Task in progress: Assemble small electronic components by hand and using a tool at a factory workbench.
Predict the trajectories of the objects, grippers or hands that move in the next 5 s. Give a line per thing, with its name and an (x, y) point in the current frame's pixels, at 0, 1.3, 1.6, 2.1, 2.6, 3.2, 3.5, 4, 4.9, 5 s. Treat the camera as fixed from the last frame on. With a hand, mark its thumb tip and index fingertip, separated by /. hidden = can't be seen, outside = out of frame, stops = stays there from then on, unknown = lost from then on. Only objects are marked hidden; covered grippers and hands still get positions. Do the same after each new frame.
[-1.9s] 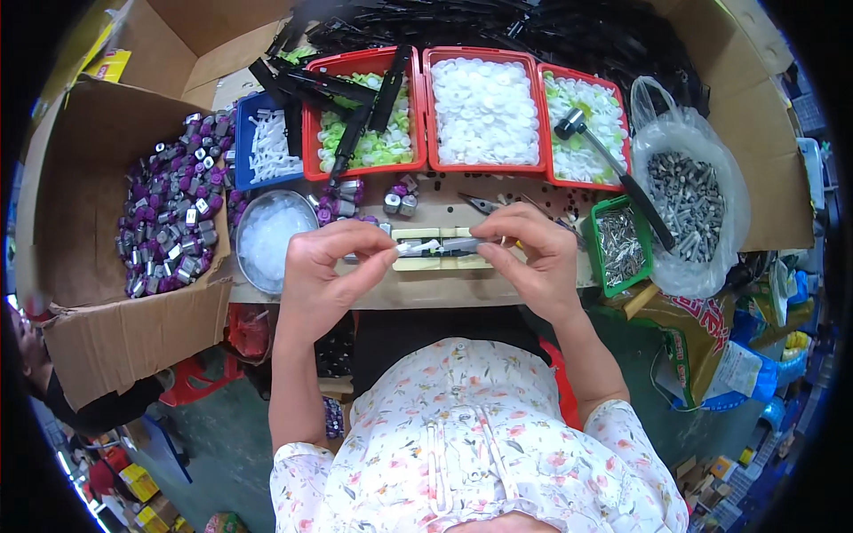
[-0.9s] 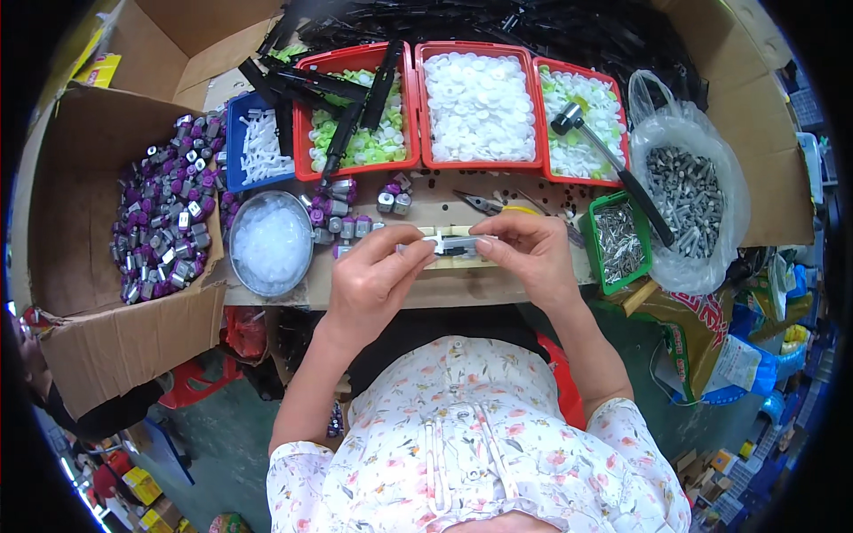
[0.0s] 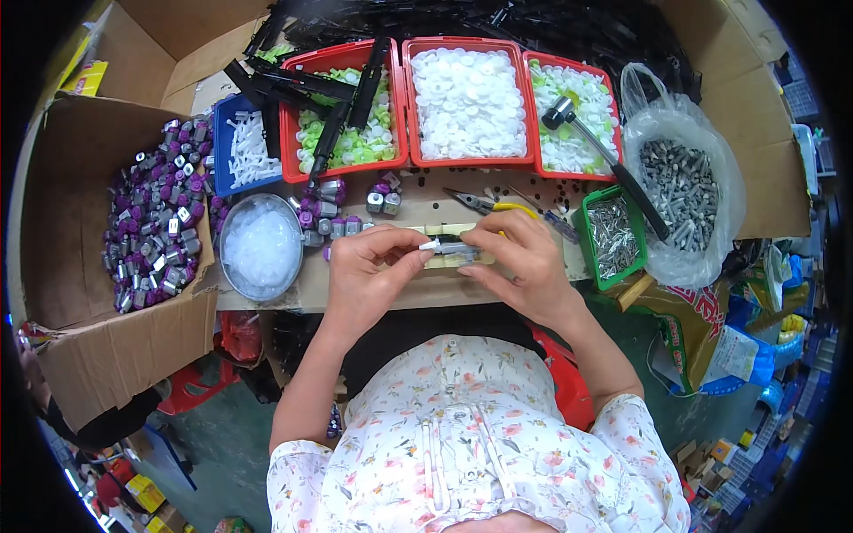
flat black plastic cover: hidden hidden hidden hidden (609, 55) (485, 187) (453, 228) (424, 245) (453, 241) (453, 241)
small white plastic rod: (431, 245) (439, 246) (440, 244) (451, 246) (445, 241) hidden hidden hidden hidden hidden
left hand: (422, 255)/(423, 241) (423, 261)/(426, 246) (426, 259)/(427, 241) (440, 252)/(443, 239) (432, 252)/(431, 239) (411, 198)/(418, 174) (409, 223)/(413, 206) (352, 231)/(342, 212) (429, 260)/(435, 237) (430, 258)/(436, 238)
right hand: (468, 270)/(470, 236) (489, 265)/(487, 237) (485, 262)/(486, 232) (500, 241)/(498, 219) (618, 56)/(613, 39) (504, 201)/(503, 163) (480, 244)/(477, 203) (448, 263)/(447, 235) (582, 168)/(588, 150) (609, 163)/(613, 152)

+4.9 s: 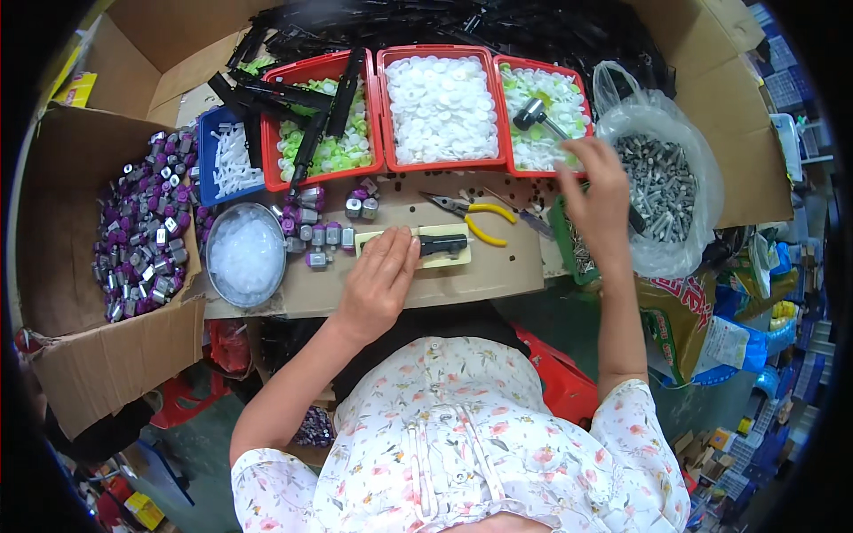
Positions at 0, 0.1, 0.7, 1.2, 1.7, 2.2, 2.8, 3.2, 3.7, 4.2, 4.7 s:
small mallet with black grip: (576, 151) (585, 158) (516, 266) (534, 272) (545, 275) (508, 275) (477, 267) (474, 261) (502, 259) (511, 284) (570, 227)
left hand: (410, 262)/(415, 239) (411, 260)/(416, 240) (409, 263)/(418, 239) (411, 261)/(418, 240) (405, 266)/(416, 239) (411, 260)/(416, 239) (426, 285)/(430, 255) (428, 281)/(429, 256) (415, 268)/(416, 250) stops
right hand: (557, 168)/(563, 149) (585, 162)/(589, 151) (516, 272)/(514, 251) (513, 277)/(505, 246) (533, 280)/(527, 247) (500, 282)/(495, 251) (485, 265)/(477, 227) (478, 266)/(465, 231) (502, 262)/(491, 228) (510, 283)/(507, 250) (562, 226)/(560, 201)

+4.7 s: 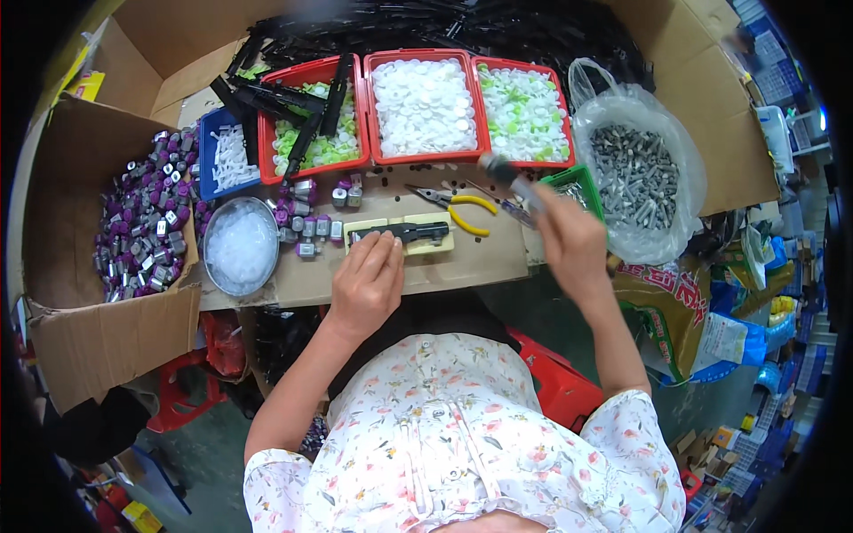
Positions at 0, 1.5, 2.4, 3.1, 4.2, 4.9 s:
small mallet with black grip: (546, 211) (568, 139) stops
yellow-handled pliers: (450, 203) (449, 234) (459, 238) (462, 205) stops
black plastic housing with motor and gears: (403, 235) (388, 244) (344, 317) hidden hidden hidden
flat black plastic cover: (403, 232) (385, 243) (344, 315) hidden hidden hidden
long black plastic housing: (303, 143) (303, 143) (303, 143) (307, 135) (401, 235) (392, 239)
left hand: (396, 258)/(400, 241) (406, 247)/(403, 218) (359, 327)/(368, 323) (309, 147)/(289, 137) (293, 168)/(290, 157) (320, 220)/(328, 197)
right hand: (540, 213)/(536, 188) (476, 248)/(466, 237) (477, 255)/(469, 241) (478, 239)/(477, 206) (441, 250)/(422, 227) (434, 251)/(421, 236)

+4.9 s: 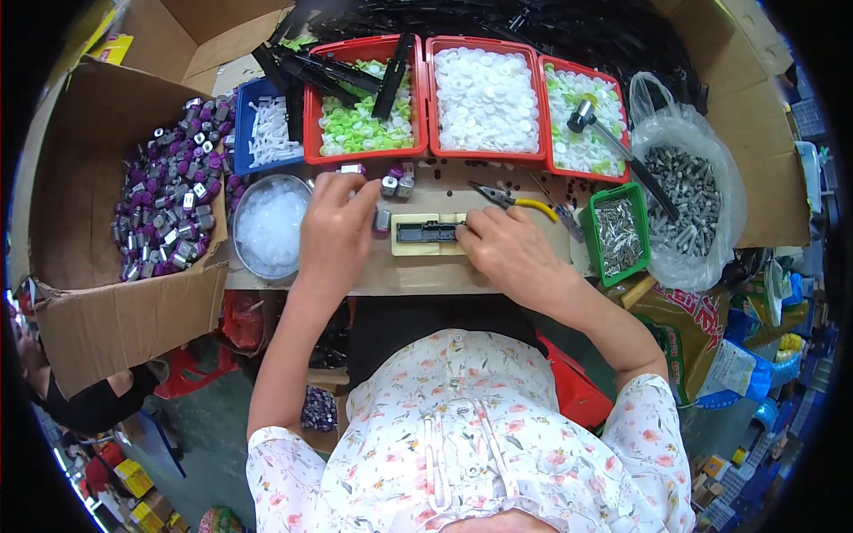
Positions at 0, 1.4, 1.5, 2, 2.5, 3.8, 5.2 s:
small silver motor with purple cap: hidden (404, 194) (408, 195) (415, 220) (409, 233) stops
left hand: (364, 208)/(376, 185) (391, 208)/(400, 178) (395, 211)/(401, 180) (398, 221)/(402, 208) (388, 241)/(388, 223) (344, 131)/(341, 130) (460, 229)/(459, 229)
right hand: (481, 252)/(468, 235) (421, 197)/(427, 187) (423, 196)/(428, 187) (428, 235)/(422, 212) (423, 243)/(423, 226) (613, 225)/(616, 218) (484, 247)/(487, 239)

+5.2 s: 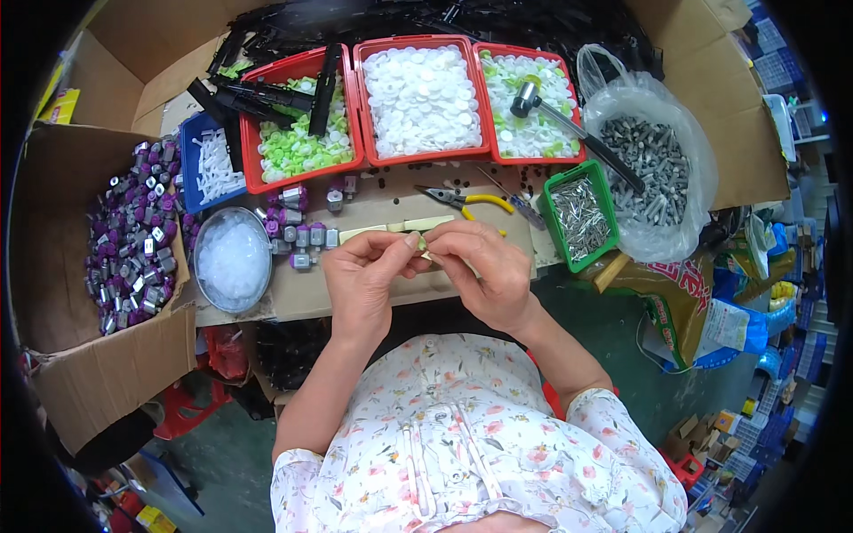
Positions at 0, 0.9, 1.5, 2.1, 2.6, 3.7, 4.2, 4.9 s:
small green plastic gear: (421, 243) (424, 254) (401, 260) (378, 244) stops
thin metal axle pin: (426, 248) (429, 263) (405, 264) (385, 247) hidden hidden hidden hidden
small white plastic gear: hidden hidden hidden hidden hidden hidden (432, 187) (431, 209)
thin metal axle pin: hidden hidden hidden hidden hidden hidden (451, 199) (435, 213)
left hand: (409, 238)/(409, 237) (425, 269)/(419, 238) (407, 277)/(397, 243) (389, 277)/(386, 255) (393, 271)/(386, 251) (438, 126)/(435, 122) (424, 187)/(426, 177) (418, 221)/(421, 204)
right hand: (436, 253)/(435, 245) (435, 254)/(434, 244) (415, 257)/(412, 248) (397, 247)/(394, 235) (418, 233)/(413, 223) (584, 202)/(586, 198) (468, 211)/(472, 205) (448, 225)/(448, 220)

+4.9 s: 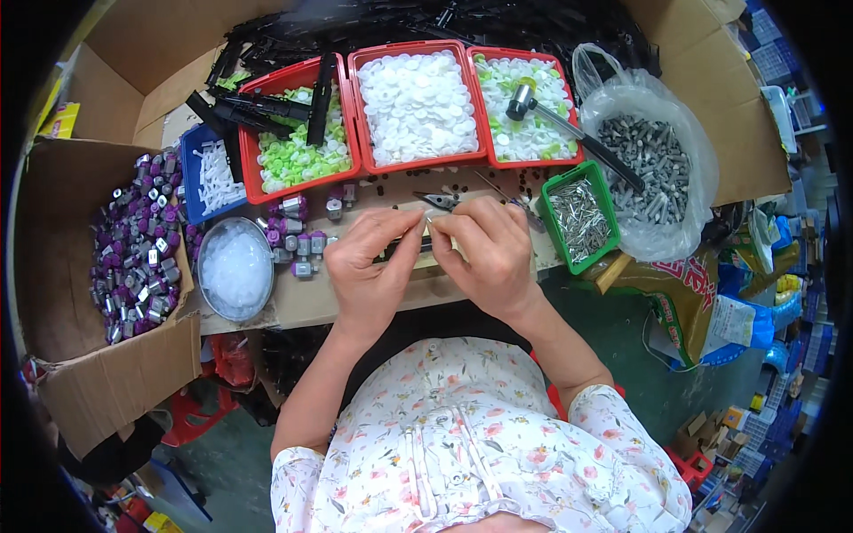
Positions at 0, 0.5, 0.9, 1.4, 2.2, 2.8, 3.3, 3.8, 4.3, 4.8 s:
small white plastic gear: (428, 216) (416, 236) (404, 252) (396, 252) hidden hidden hidden hidden hidden hidden
thin metal axle pin: (432, 220) (417, 243) (407, 257) hidden hidden hidden hidden hidden hidden hidden
left hand: (416, 228)/(418, 211) (416, 259)/(410, 231) (400, 269)/(387, 236) (392, 283)/(390, 264) (389, 284)/(394, 261) (384, 284)/(393, 261) (387, 282)/(395, 261) (412, 252)/(416, 237) (507, 145)/(506, 141) (506, 142)/(505, 138)
right hand: (446, 231)/(445, 226) (430, 242)/(429, 232) (414, 254)/(410, 245) (405, 254)/(402, 246) (411, 260)/(404, 250) (410, 257)/(399, 241) (418, 262)/(406, 246) (587, 210)/(588, 202) (577, 206)/(580, 202) (572, 202)/(574, 196)

